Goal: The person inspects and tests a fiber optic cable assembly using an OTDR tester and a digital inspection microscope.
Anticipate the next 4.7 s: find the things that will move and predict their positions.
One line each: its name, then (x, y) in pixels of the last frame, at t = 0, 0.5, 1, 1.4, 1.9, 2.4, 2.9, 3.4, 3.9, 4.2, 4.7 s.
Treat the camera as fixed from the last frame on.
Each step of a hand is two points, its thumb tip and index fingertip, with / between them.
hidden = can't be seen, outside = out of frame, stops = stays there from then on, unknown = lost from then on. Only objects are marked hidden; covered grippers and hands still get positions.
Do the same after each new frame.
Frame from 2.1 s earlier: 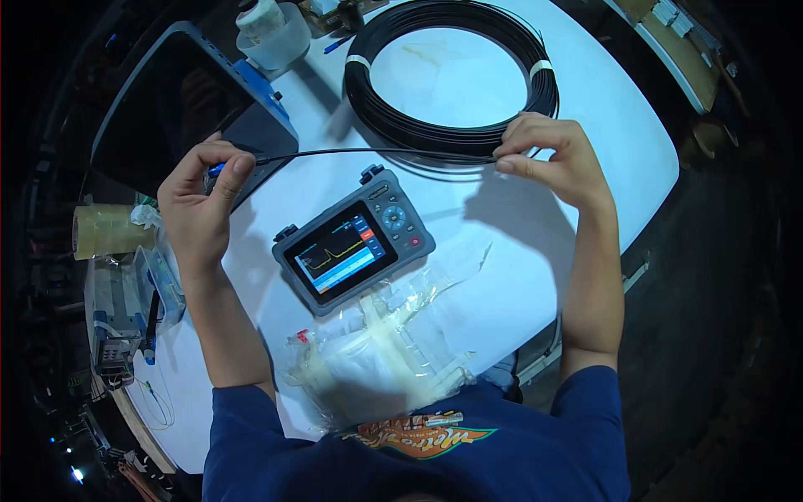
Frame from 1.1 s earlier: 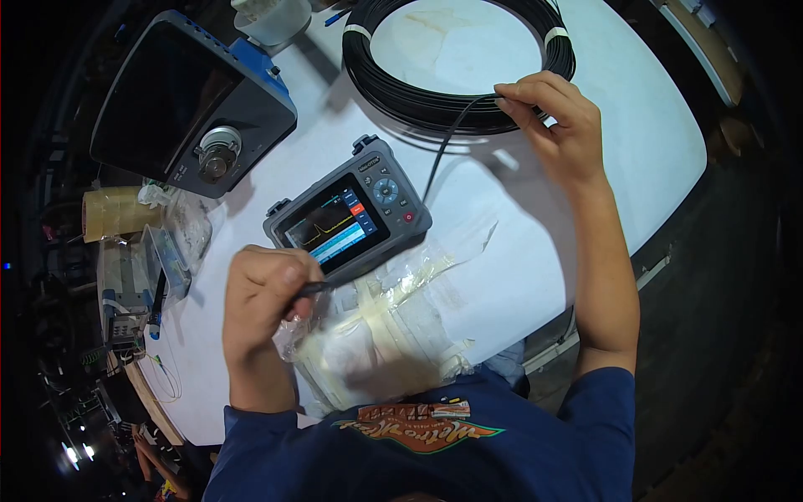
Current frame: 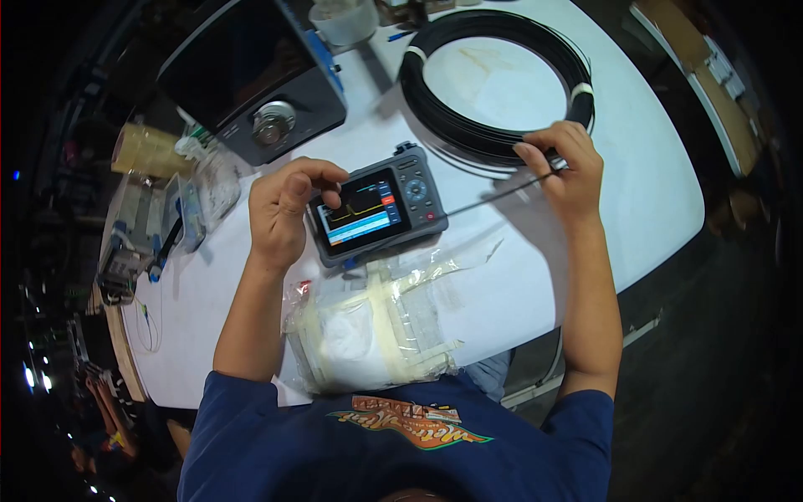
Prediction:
grey handheld OTDR tester: (375, 207) (375, 207) (377, 205) (303, 229) (153, 205) (176, 195) (167, 203) stops
coiled black fiber optic cable with blue connectors: (497, 90) (490, 85) (493, 83) (493, 83) (493, 83) (493, 83) (488, 86) (491, 91) (511, 131) (528, 149) (541, 166)
left hand: (312, 181)/(343, 175) (299, 219)/(294, 198) (359, 259)/(352, 168) (282, 282)/(251, 207) (148, 243)/(125, 191) (160, 242)/(146, 184) (159, 229)/(135, 184) (339, 239)/(349, 193) (437, 189)/(446, 145) (482, 239)/(494, 200) (500, 256)/(507, 221)
right hand: (516, 151)/(531, 143) (544, 192)/(564, 136) (584, 164)/(568, 111) (566, 156)/(550, 118) (564, 154)/(551, 120) (567, 159)/(546, 122) (521, 173)/(519, 125) (477, 158)/(482, 127) (535, 238)/(549, 201) (597, 253)/(591, 216) (579, 173)/(568, 133)

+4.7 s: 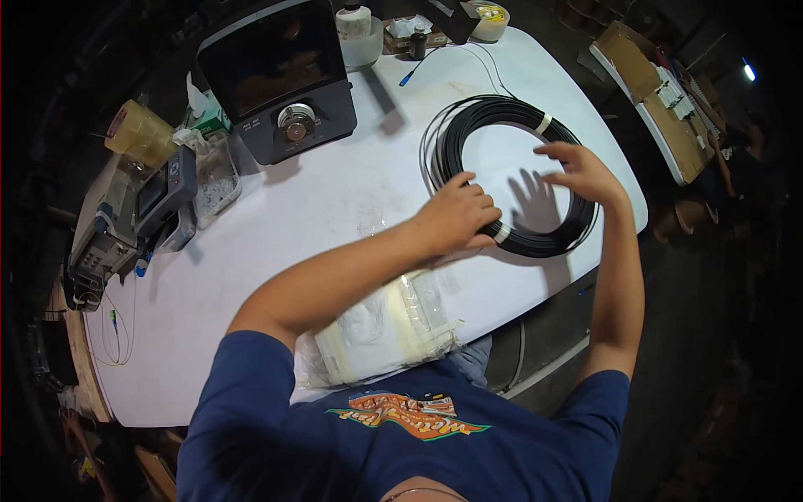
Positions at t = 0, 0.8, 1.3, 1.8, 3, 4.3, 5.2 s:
coiled black fiber optic cable with blue connectors: (518, 177) (525, 201) (529, 202) (523, 205) (499, 172) (462, 164) (437, 172)
left hand: (489, 247)/(494, 219) (485, 268)/(495, 242) (487, 276)/(498, 248) (479, 276)/(498, 244) (275, 223)/(256, 219) (341, 250)/(340, 257) (356, 258)/(362, 224)
right hand: (549, 181)/(539, 153) (487, 85)/(490, 92) (523, 34)/(515, 42) (461, 18)/(458, 21) (340, 194)/(333, 189) (406, 189)/(427, 172) (356, 280)/(359, 277)

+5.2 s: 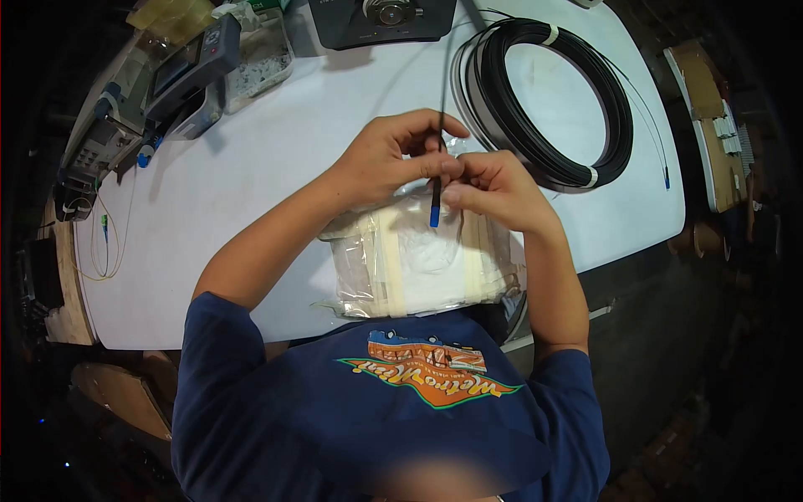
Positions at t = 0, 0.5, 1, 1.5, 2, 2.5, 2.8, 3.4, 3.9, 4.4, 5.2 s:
coiled black fiber optic cable with blue connectors: (555, 104) (541, 106) (525, 107) (521, 110) stops
left hand: (453, 166)/(461, 131) (448, 205)/(465, 177) (431, 215)/(457, 189) (433, 213)/(456, 191) (430, 211)/(456, 192) (430, 211)/(455, 192) (431, 212)/(454, 192) (432, 213)/(454, 193) (434, 216)/(455, 192) (427, 225)/(464, 187) (426, 222)/(463, 191)
right hand: (443, 194)/(439, 192) (452, 233)/(450, 218) (436, 227)/(448, 211) (431, 227)/(443, 213) (434, 221)/(450, 211) (436, 219)/(450, 213) (438, 219)/(452, 212) (439, 222)/(456, 216) (438, 228)/(454, 221) (444, 226)/(462, 217) (436, 236)/(450, 224)

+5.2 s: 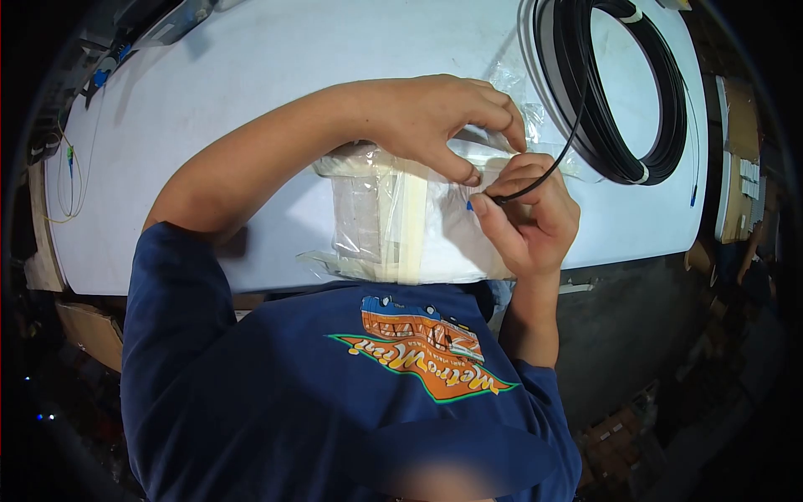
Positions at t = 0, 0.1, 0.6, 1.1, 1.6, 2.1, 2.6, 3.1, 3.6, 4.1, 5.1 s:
coiled black fiber optic cable with blue connectors: (619, 85) (619, 84) (626, 79) (635, 76) stops

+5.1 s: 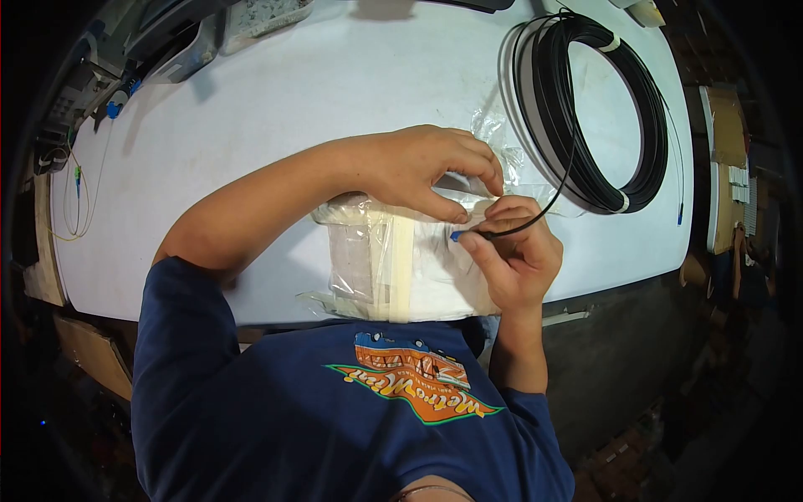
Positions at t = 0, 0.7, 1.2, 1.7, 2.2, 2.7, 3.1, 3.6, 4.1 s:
coiled black fiber optic cable with blue connectors: (600, 113) (624, 99) (627, 94) (629, 94) (635, 92) (650, 103) (658, 114) (646, 105) (638, 96)
right hand: (454, 244)/(478, 230) (456, 66)/(463, 48) (461, 16)/outside (460, 18)/outside (452, 2)/outside outside outside outside outside

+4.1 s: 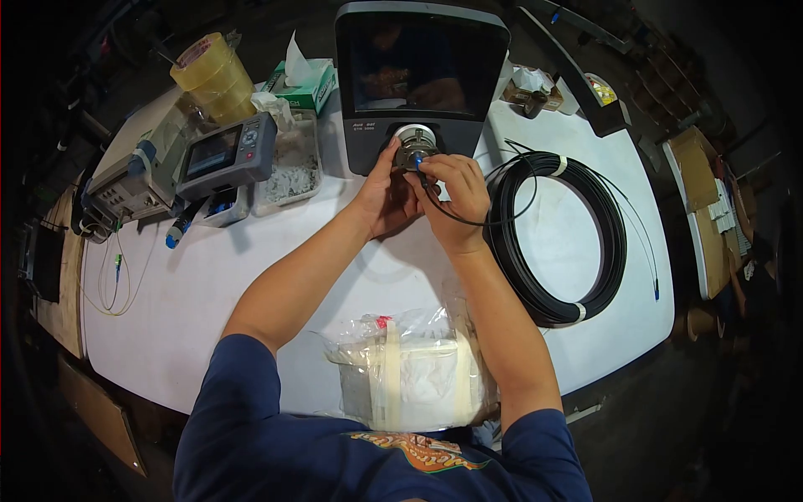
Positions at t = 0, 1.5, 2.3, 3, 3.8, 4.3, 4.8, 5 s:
right hand: (415, 176)/(426, 167) (420, 177)/(425, 167) (410, 166)/(435, 131) (425, 168)/(443, 139) (417, 131)/(417, 130) stops

